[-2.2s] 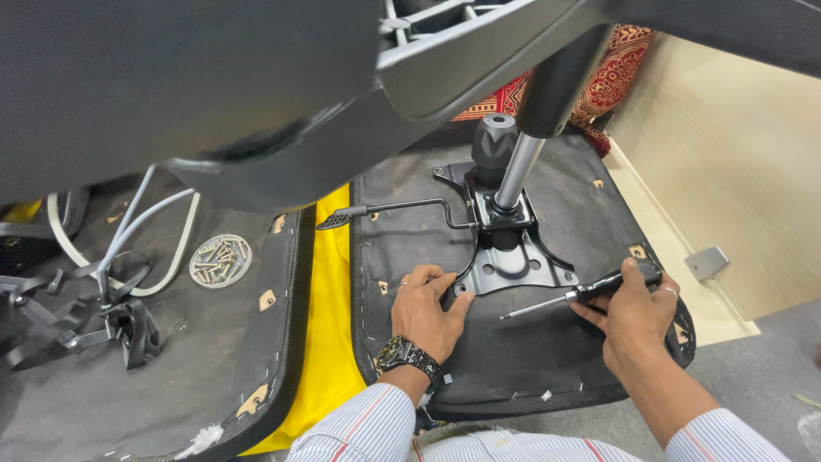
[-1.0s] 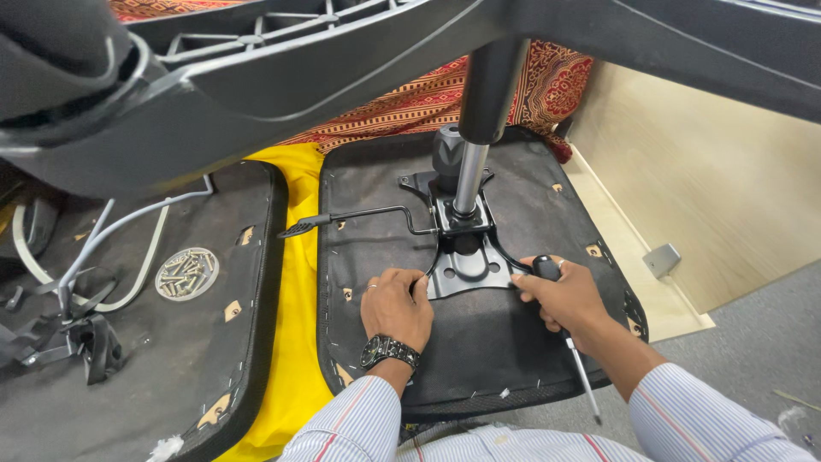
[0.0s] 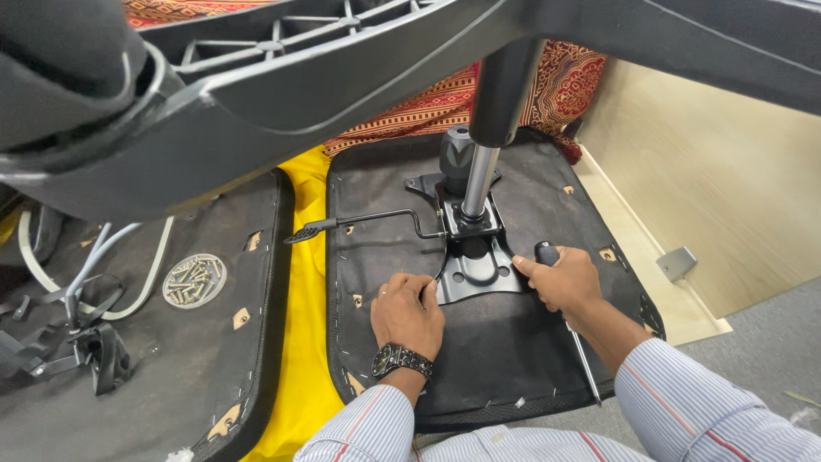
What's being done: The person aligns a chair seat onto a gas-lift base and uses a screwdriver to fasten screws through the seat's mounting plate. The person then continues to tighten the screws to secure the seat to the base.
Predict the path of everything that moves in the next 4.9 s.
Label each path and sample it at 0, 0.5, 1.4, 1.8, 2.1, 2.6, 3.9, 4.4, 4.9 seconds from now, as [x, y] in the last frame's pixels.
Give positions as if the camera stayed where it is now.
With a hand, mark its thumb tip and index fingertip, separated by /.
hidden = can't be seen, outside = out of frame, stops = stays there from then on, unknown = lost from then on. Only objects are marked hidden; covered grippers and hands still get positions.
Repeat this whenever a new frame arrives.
black chair seat with mounting plate and gas-lift base: [485, 266] [485, 266] [485, 266] [489, 263] [489, 261] [481, 265] [469, 279] [480, 289] [473, 283]
black-handled screwdriver: [568, 323] [570, 326] [570, 321] [650, 320] [691, 321] [692, 342] [677, 337] [650, 268] [595, 195]
left hand: [431, 285]/[431, 284] [431, 285]/[431, 285] [431, 285]/[430, 284] [433, 298]/[425, 282] [454, 319]/[424, 286] [448, 310]/[418, 282] [436, 330]/[404, 297] [421, 390]/[364, 433] [422, 386]/[412, 421]
right hand: [516, 260]/[537, 279] [516, 262]/[536, 281] [516, 261]/[534, 274] [582, 266]/[616, 274] [610, 258]/[640, 293] [609, 267]/[633, 302] [599, 290]/[622, 311] [591, 241]/[607, 244] [537, 176]/[570, 178]

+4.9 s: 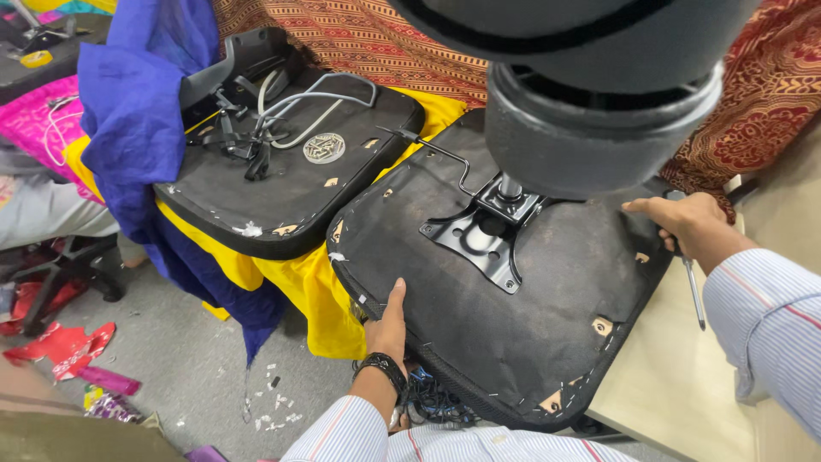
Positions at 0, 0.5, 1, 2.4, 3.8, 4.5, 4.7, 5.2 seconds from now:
black chair seat with mounting plate and gas-lift base: [498, 257] [506, 264] [525, 275] [504, 256] [503, 230] [513, 238] stops
black-handled screwdriver: [686, 257] [695, 276] [725, 307] [655, 405] [650, 337] [683, 367] [677, 348] [580, 256]
left hand: [400, 281]/[389, 317] [404, 271]/[394, 302] [414, 265]/[399, 298] [399, 197]/[373, 214] [441, 222]/[439, 195] [430, 215]/[434, 196] [422, 156]/[422, 143] [434, 150]/[435, 151]
right hand: [629, 208]/[667, 226] [654, 218]/[668, 233] [691, 245]/[704, 256] [665, 330]/[675, 352] [604, 327]/[656, 349] [635, 316]/[668, 351] [625, 309]/[667, 349] [544, 257]/[588, 265]

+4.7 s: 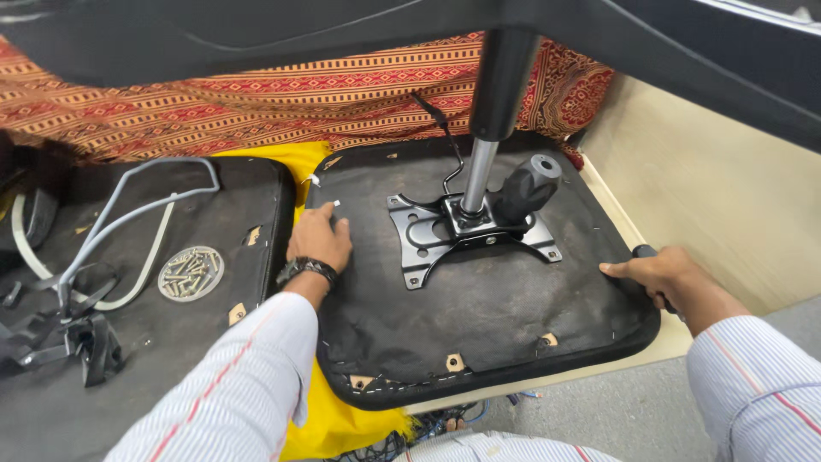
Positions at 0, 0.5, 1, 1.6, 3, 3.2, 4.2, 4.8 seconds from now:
black-handled screwdriver: [658, 282] [566, 250] [548, 257] [550, 264] [442, 281] [441, 280] [438, 281] [488, 317]
small metal screw: hidden hidden hidden hidden hidden hidden [202, 279] [200, 258]
left hand: [346, 221]/[333, 205] [352, 207]/[350, 207] [397, 275]/[396, 274] [403, 300]/[396, 293] [303, 336]/[302, 316] [278, 319]/[278, 309] [218, 280]/[209, 273] [214, 258]/[200, 251]
right hand: [602, 271]/[646, 286] [541, 268]/[569, 253] [524, 271]/[558, 251] [527, 277]/[562, 253] [426, 294]/[444, 263] [424, 291]/[444, 264] [423, 293]/[442, 267] [425, 288]/[442, 273]

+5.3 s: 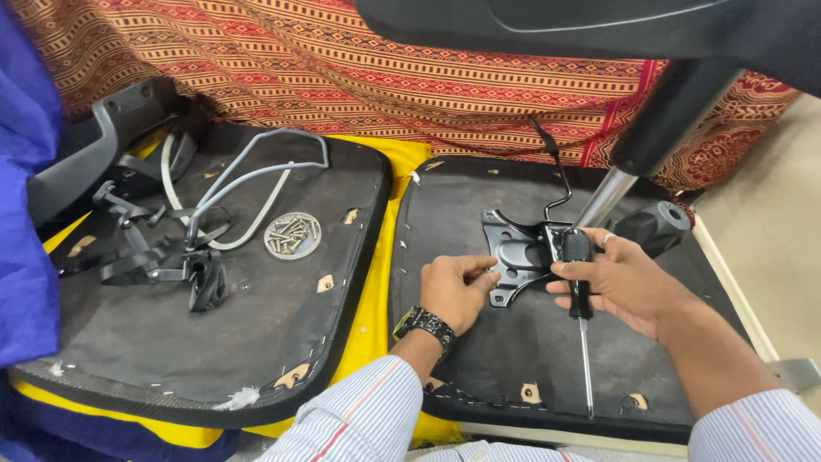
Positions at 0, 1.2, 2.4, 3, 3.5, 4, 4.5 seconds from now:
black-handled screwdriver: [581, 308] [561, 219] [557, 229] [529, 222] [540, 223] [541, 236] [546, 225]
small metal screw: [493, 271] [497, 286] stops
left hand: [495, 273]/[490, 257] [499, 292]/[498, 273] [502, 295]/[498, 283] [512, 290]/[500, 284] [505, 293]/[502, 279] [501, 296]/[503, 282] [502, 290]/[501, 275]
right hand: [556, 263]/[565, 242] [554, 193]/[622, 160] [545, 207]/[607, 172] [519, 215]/[559, 137] [528, 220]/[580, 154] [526, 234]/[581, 176] [528, 216]/[586, 164]

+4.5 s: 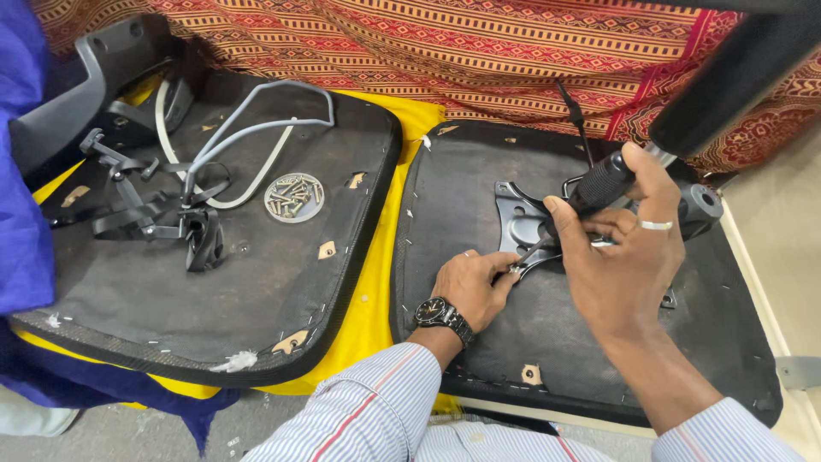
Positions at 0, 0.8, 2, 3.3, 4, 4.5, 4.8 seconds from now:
black-handled screwdriver: [575, 212] [563, 211] [566, 215] [548, 201] [559, 205] stops
left hand: [514, 274]/[515, 258] [514, 278]/[515, 257] [512, 277]/[511, 241] stops
right hand: [555, 200]/[631, 146] [573, 191]/[622, 139] [569, 191]/[620, 149] [534, 193]/[582, 147] [553, 198]/[605, 152] [546, 200]/[600, 158] [557, 196]/[600, 154]

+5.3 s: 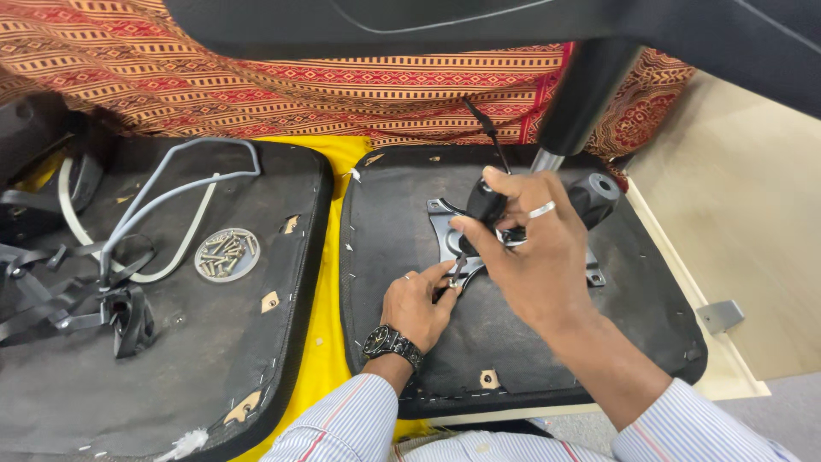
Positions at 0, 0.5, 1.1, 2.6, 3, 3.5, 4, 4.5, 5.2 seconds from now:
black-handled screwdriver: [475, 227] [476, 216] [473, 211] [485, 227] stops
right hand: [462, 221]/[493, 170] [464, 213]/[496, 164] [470, 206]/[493, 158] [472, 222]/[513, 178] [465, 220]/[498, 172] [468, 222]/[498, 172] [468, 230]/[501, 179] [470, 225]/[502, 183] [481, 226]/[505, 174]

